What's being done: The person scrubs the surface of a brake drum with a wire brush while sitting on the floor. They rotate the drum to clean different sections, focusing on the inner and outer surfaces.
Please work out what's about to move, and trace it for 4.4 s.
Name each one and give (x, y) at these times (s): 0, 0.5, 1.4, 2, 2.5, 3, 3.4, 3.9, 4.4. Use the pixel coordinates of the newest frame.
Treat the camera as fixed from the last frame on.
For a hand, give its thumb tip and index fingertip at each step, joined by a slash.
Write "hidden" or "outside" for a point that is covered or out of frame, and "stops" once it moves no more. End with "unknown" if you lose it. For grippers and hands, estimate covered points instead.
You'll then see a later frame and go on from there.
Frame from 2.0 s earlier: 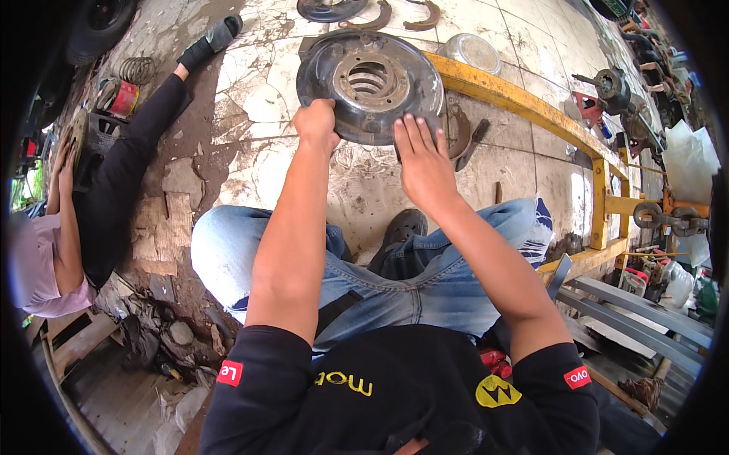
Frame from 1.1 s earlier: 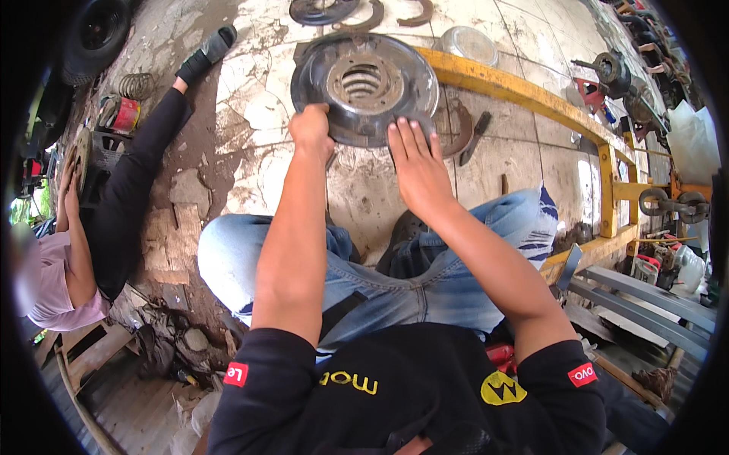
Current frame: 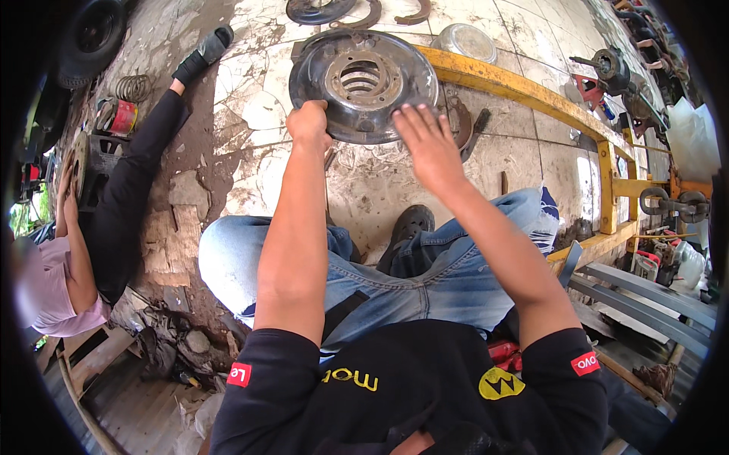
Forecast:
wire brush: (475, 135) (475, 134) (475, 133) (475, 154) (503, 87) (469, 79) (454, 90) (456, 65) (418, 103)
brown sandpaper piece: (418, 124) (457, 79) (437, 178) stops
left hand: (322, 103)/(318, 106) (322, 100)/(319, 103) (308, 109)/(306, 111) (316, 108)/(315, 109) (312, 90)/(318, 100) (304, 81)/(318, 88) (303, 81)/(316, 88) (305, 79)/(314, 93) (304, 79)/(313, 98)
right hand: (420, 140)/(402, 113) (454, 109)/(436, 84) (458, 149)/(462, 150) (467, 157)/(475, 163) (505, 98)/(514, 92) (486, 110)/(469, 86) (484, 103)/(460, 67) (489, 70)/(452, 57) (474, 86)/(436, 68)

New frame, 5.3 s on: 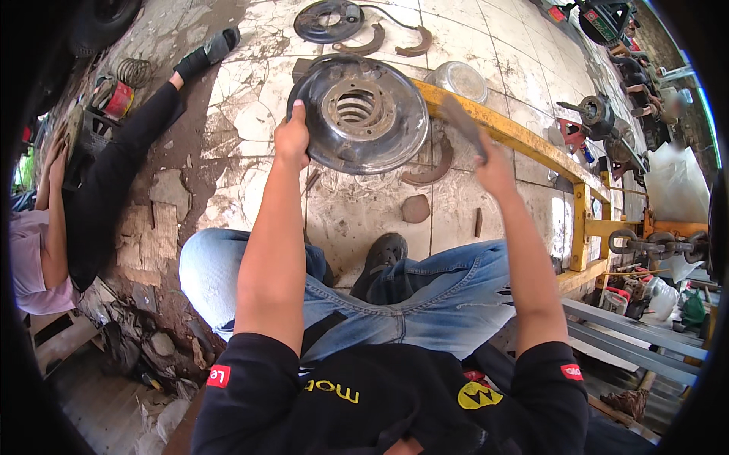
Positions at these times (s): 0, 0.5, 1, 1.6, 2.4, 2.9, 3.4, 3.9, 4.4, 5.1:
wire brush: (467, 130) (468, 114) (428, 131) (423, 107) (471, 127) (436, 157) (434, 166) (436, 180) stops
brown sandpaper piece: (415, 209) (415, 209) (415, 209) (415, 209) (415, 209) (415, 209) (415, 209) (414, 216) (446, 151) (388, 168)
left hand: (295, 102)/(302, 113) (293, 102)/(303, 113) (300, 108)/(306, 115) (315, 118)/(310, 116) (312, 112)/(309, 112) (306, 112)/(298, 113) (300, 117)/(292, 118) (305, 117)/(296, 119) (307, 107)/(298, 109) (322, 119)/(317, 114)
right hand: (469, 156)/(471, 126) (468, 146)/(470, 114) (439, 168)/(444, 126) (436, 152)/(435, 118) (464, 154)/(472, 130) (430, 175)/(437, 162) (414, 199)/(424, 194) (408, 209)/(412, 217) (436, 160)/(436, 144) (382, 189)/(381, 152)

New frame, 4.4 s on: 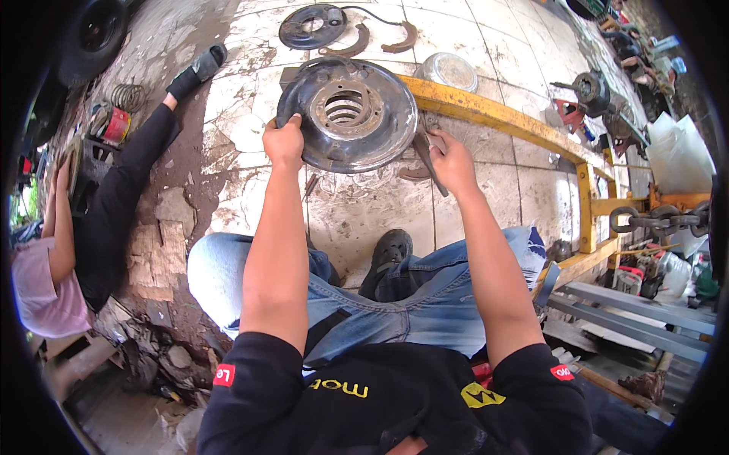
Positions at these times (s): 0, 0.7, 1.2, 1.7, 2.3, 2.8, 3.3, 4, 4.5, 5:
brown sandpaper piece: (436, 143) (370, 172) (361, 163) (362, 169) (366, 161) (367, 162) (383, 161) (377, 166) (385, 162) (378, 157)
left hand: (296, 114)/(288, 117) (312, 124)/(307, 120) (313, 127)/(308, 115) (315, 126)/(308, 117) stops
right hand: (430, 153)/(429, 138) (377, 187)/(372, 151) (379, 175)/(374, 139) (380, 195)/(378, 147) (379, 187)/(379, 138) (378, 186)/(374, 145) (401, 181)/(386, 140) (402, 176)/(380, 140) (408, 176)/(386, 137) (402, 169)/(379, 136)

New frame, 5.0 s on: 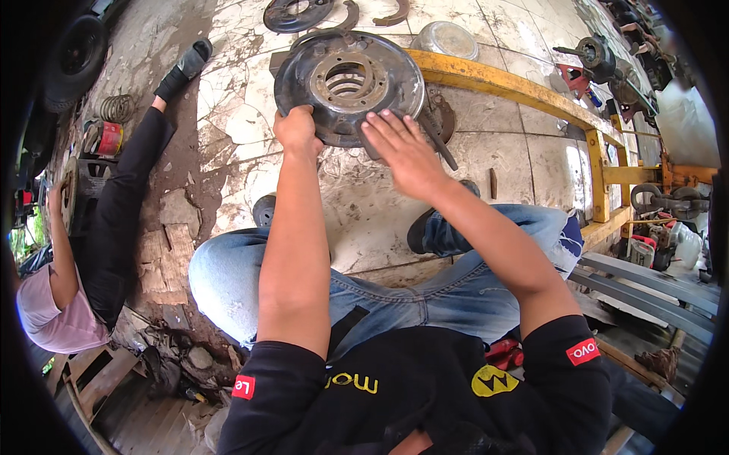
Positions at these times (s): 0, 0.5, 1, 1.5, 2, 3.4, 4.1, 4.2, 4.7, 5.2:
brown sandpaper piece: (382, 136) (380, 134) (381, 135) (427, 118) (400, 143) (394, 143) (392, 140) (387, 133) (391, 130) (397, 125)
right hand: (409, 145)/(381, 112) (407, 146)/(380, 109) (403, 153)/(376, 113) (444, 138)/(418, 93) (403, 161)/(381, 124) (398, 167)/(377, 130) (393, 165)/(375, 128) (388, 160)/(371, 122) (390, 153)/(375, 120) (396, 149)/(379, 112)

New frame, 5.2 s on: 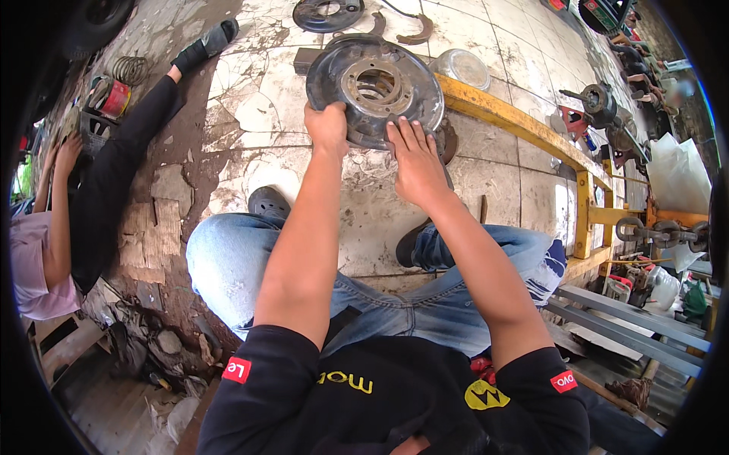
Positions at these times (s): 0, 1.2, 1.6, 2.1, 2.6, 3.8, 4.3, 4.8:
brown sandpaper piece: (408, 140) (406, 150) (403, 141) (402, 149) (398, 152) (404, 149) (404, 141) (404, 142)
left hand: (339, 104)/(327, 94) (339, 104)/(338, 106) (338, 102)/(336, 106) (341, 103)/(337, 107) (337, 103)/(333, 106) (342, 104)/(338, 104) (341, 106)/(335, 102) (342, 106)/(335, 97)

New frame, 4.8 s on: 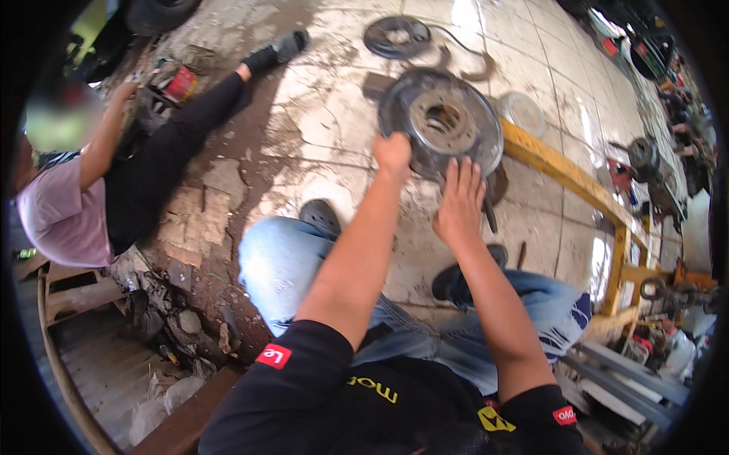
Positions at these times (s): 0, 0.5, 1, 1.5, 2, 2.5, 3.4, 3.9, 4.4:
brown sandpaper piece: (458, 179) (453, 182) (459, 172) (459, 182) (460, 176) (456, 171) (497, 162) (469, 185) (471, 178)
right hand: (447, 193)/(456, 159) (444, 201)/(451, 166) (446, 202)/(452, 159) (453, 201)/(460, 161) (456, 201)/(457, 161) (461, 184)/(463, 155) (498, 181)/(494, 140) (466, 199)/(460, 163) (461, 201)/(463, 165)

